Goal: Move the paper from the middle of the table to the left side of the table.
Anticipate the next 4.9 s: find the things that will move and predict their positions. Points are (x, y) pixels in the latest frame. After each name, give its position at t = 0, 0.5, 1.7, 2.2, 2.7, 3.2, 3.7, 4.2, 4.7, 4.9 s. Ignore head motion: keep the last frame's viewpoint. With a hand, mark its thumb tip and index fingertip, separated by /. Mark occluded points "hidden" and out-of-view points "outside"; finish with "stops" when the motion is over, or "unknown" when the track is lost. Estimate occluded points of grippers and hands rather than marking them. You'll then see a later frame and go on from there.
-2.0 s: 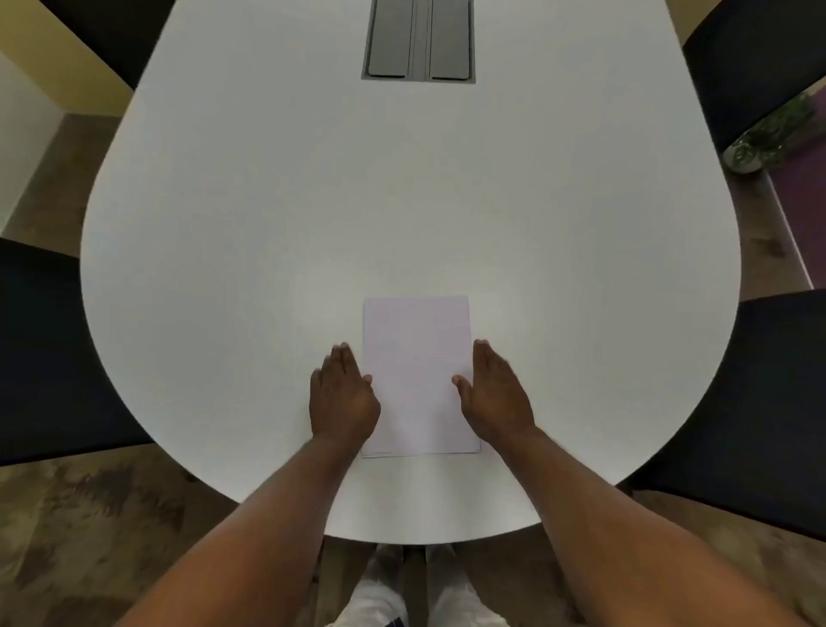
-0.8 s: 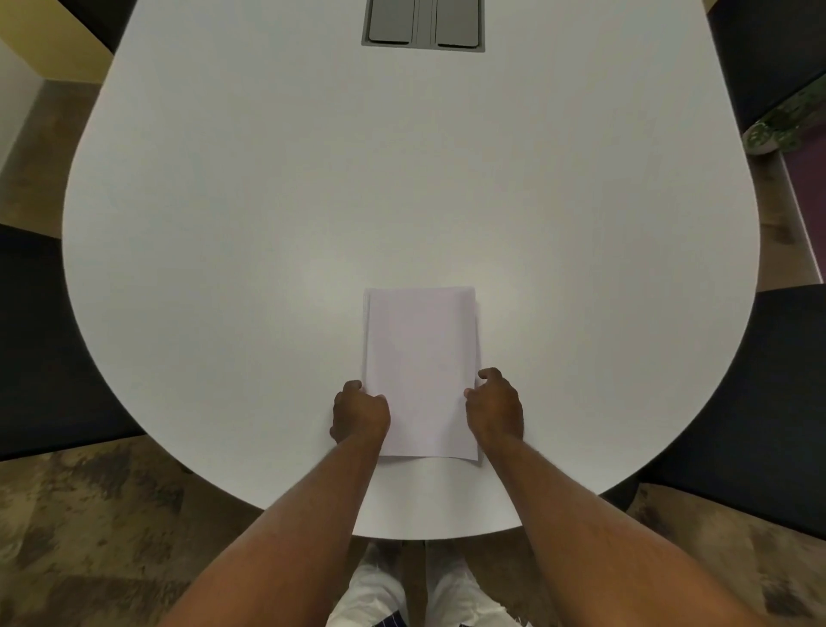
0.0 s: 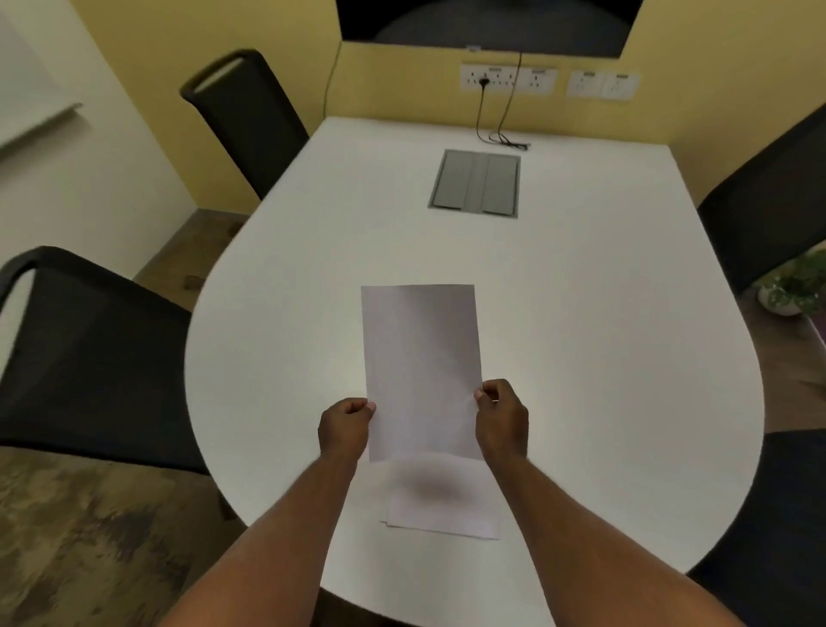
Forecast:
white paper sheet: (422, 371) (320, 315) (4, 213) (24, 144) (79, 114) (122, 70) (210, 43) (277, 62) (321, 106) (333, 126)
left hand: (370, 406)/(372, 408) (252, 368)/(255, 367) outside outside (53, 124)/(48, 125) (114, 77)/(106, 78) (208, 45)/(203, 45) (282, 62)/(276, 60) (323, 104)/(324, 106) (332, 123)/(333, 125)
right hand: (481, 398)/(478, 398) (392, 334)/(386, 334) (91, 239)/(94, 229) (93, 180)/(98, 175) (122, 148)/(125, 145) (152, 109)/(153, 106) (231, 84)/(228, 79) (285, 100)/(282, 94) (312, 138)/(313, 133) (320, 157)/(325, 155)

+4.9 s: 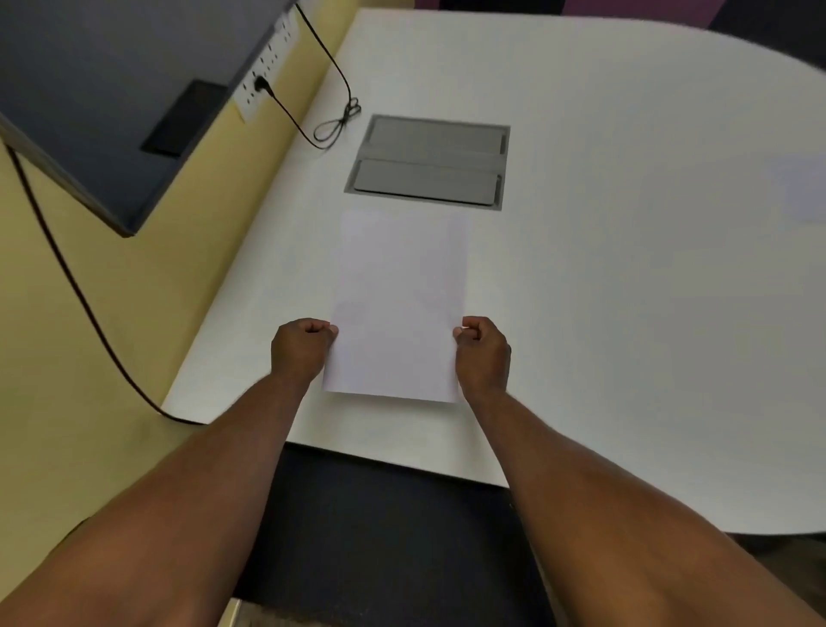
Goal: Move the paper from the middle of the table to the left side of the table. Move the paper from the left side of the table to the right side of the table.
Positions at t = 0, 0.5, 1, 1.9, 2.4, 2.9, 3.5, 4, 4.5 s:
white paper sheet: (399, 303) (401, 327) (400, 334) (415, 350) (415, 350) (415, 350) (415, 350) hidden hidden
left hand: (335, 330)/(335, 332) (349, 341)/(347, 342) (351, 351)/(346, 355) (371, 321)/(360, 306) (432, 312)/(418, 268) (510, 308)/(498, 250) (647, 317)/(630, 246) outside outside
right hand: (467, 338)/(459, 329) (456, 355)/(452, 347) (449, 357)/(453, 350) (456, 332)/(468, 313) (518, 329)/(557, 287) (626, 336)/(691, 286) (804, 358)/outside outside outside

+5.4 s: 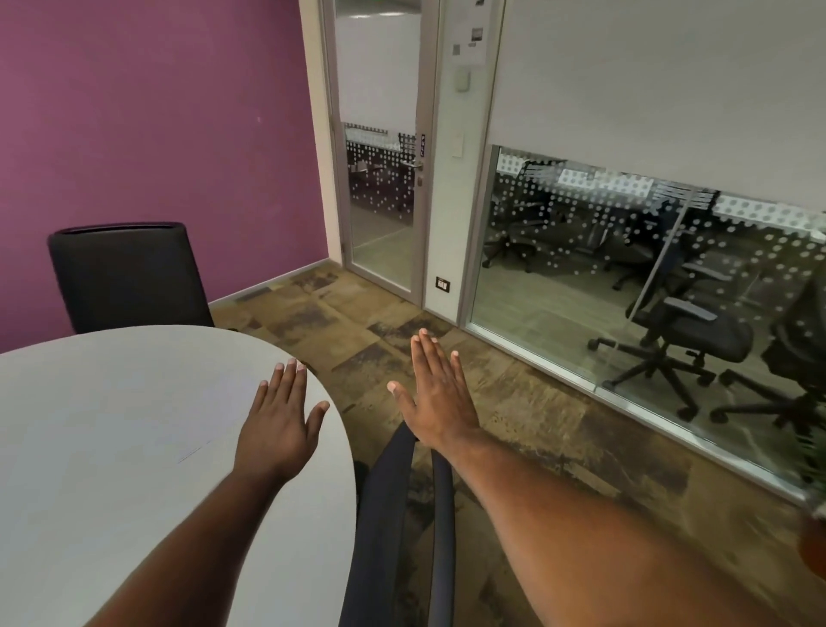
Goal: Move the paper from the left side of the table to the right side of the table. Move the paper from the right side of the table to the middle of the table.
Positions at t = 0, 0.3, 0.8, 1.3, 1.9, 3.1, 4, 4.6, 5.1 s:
left hand: (322, 398)/(296, 363) (329, 370)/(297, 348) (378, 323)/(344, 311) (353, 290)/(323, 281) (290, 278)/(257, 276) (226, 342)/(196, 369) (221, 388)/(225, 419) stops
right hand: (393, 379)/(419, 335) (403, 347)/(417, 313) (420, 307)/(422, 278) (378, 273)/(377, 252) (300, 258)/(291, 240) (198, 319)/(170, 311) (205, 375)/(183, 377) (207, 378)/(194, 377) (204, 378)/(192, 379)

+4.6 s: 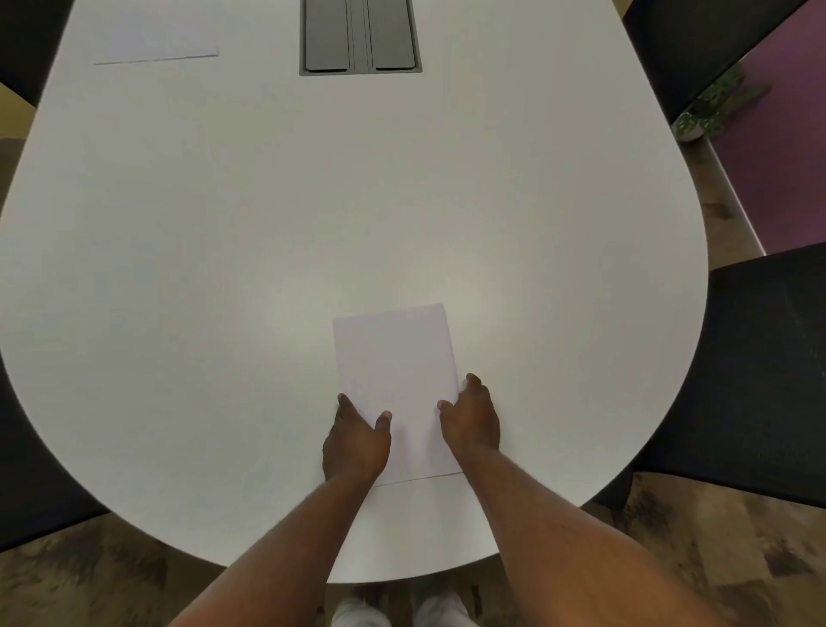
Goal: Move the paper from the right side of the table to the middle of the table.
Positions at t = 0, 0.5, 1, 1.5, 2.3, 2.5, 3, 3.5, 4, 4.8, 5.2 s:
white paper sheet: (400, 393) (403, 395) (408, 394) (386, 333) (274, 291) (232, 289) (97, 301) (25, 318) (95, 323) (149, 328) (149, 329)
left hand: (384, 409)/(337, 394) (384, 408)/(339, 393) (383, 405)/(339, 392) (322, 362)/(318, 358) (187, 308)/(189, 308) (141, 294)/(145, 294) outside outside (25, 283)/(14, 286) (97, 296)/(96, 295) (97, 295)/(96, 295)
right hand: (445, 402)/(467, 387) (441, 397)/(460, 382) (468, 384)/(465, 384) (453, 335)/(456, 333) (332, 310)/(343, 315) (281, 311)/(289, 318) (135, 342)/(142, 349) (63, 377)/(69, 388) (113, 373)/(110, 385) (160, 364)/(172, 367) (162, 362)/(170, 371)

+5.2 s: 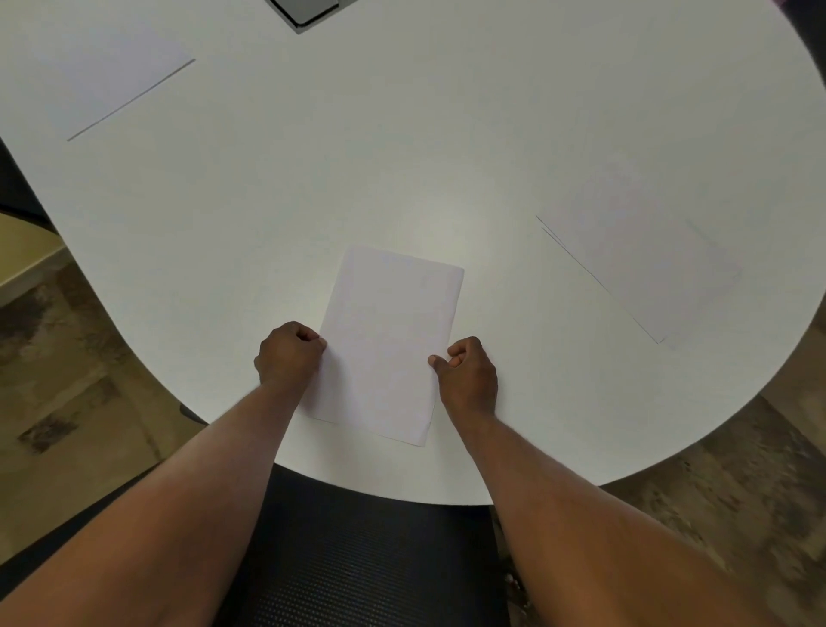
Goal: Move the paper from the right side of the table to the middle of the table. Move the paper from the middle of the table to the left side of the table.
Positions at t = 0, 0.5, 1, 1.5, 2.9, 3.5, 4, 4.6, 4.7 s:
white paper sheet: (638, 252) (638, 252) (638, 252) (638, 252) (638, 252) (634, 254) (644, 249) (642, 247) (649, 236)
left hand: (318, 343)/(317, 344) (350, 339)/(327, 324) (516, 367)/(452, 338) (717, 338)/(632, 307) (687, 281)/(645, 299) (671, 275)/(623, 295) (659, 264)/(649, 284) (655, 271)/(631, 277) (659, 268)/(646, 266)
right hand: (432, 359)/(451, 359) (473, 372)/(490, 355) (636, 397)/(651, 325) outside (716, 244)/(711, 223) (697, 247)/(694, 226) (700, 248)/(695, 226) (708, 237)/(700, 220) (716, 226)/(704, 210)

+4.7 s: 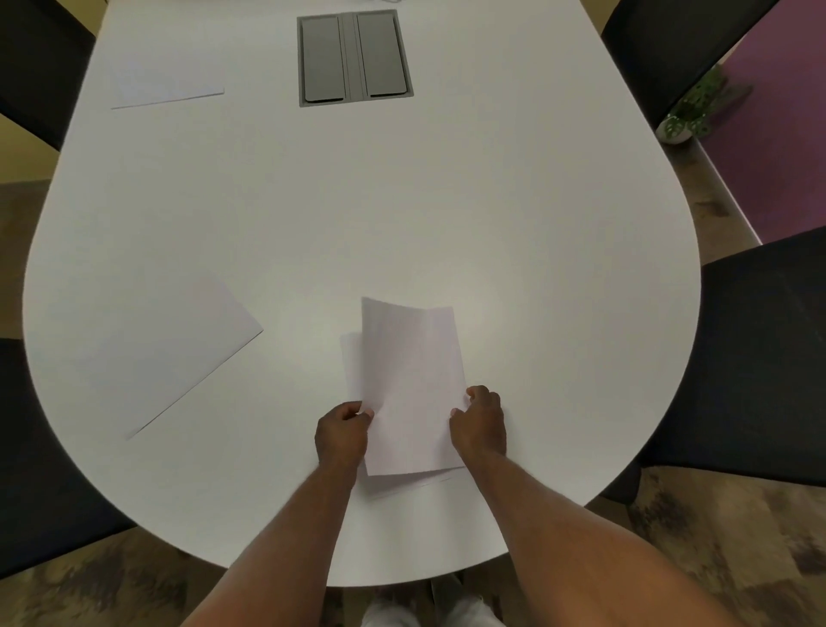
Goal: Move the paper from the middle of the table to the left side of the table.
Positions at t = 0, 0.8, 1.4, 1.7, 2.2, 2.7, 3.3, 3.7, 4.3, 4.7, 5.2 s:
white paper sheet: (413, 388) (420, 349) (570, 330) (722, 310) (784, 246) (701, 238) (617, 273) (592, 299) (584, 304) (591, 301) (639, 291)
left hand: (368, 414)/(368, 407) (356, 385)/(355, 377) (522, 391)/(518, 390) (682, 381)/(681, 385) (752, 331)/(745, 339) (696, 314)/(693, 328) (625, 327)/(609, 334) (599, 343)/(589, 351) (591, 350)/(591, 356) (588, 354)/(592, 358) (654, 357)/(630, 361)
right hand: (460, 412)/(469, 394) (484, 361)/(489, 365) (670, 326)/(667, 318) outside outside (768, 187)/(763, 175) (649, 232)/(644, 223) (608, 261)/(599, 253) (595, 267)/(594, 260) (602, 259)/(603, 254) (670, 238)/(653, 232)

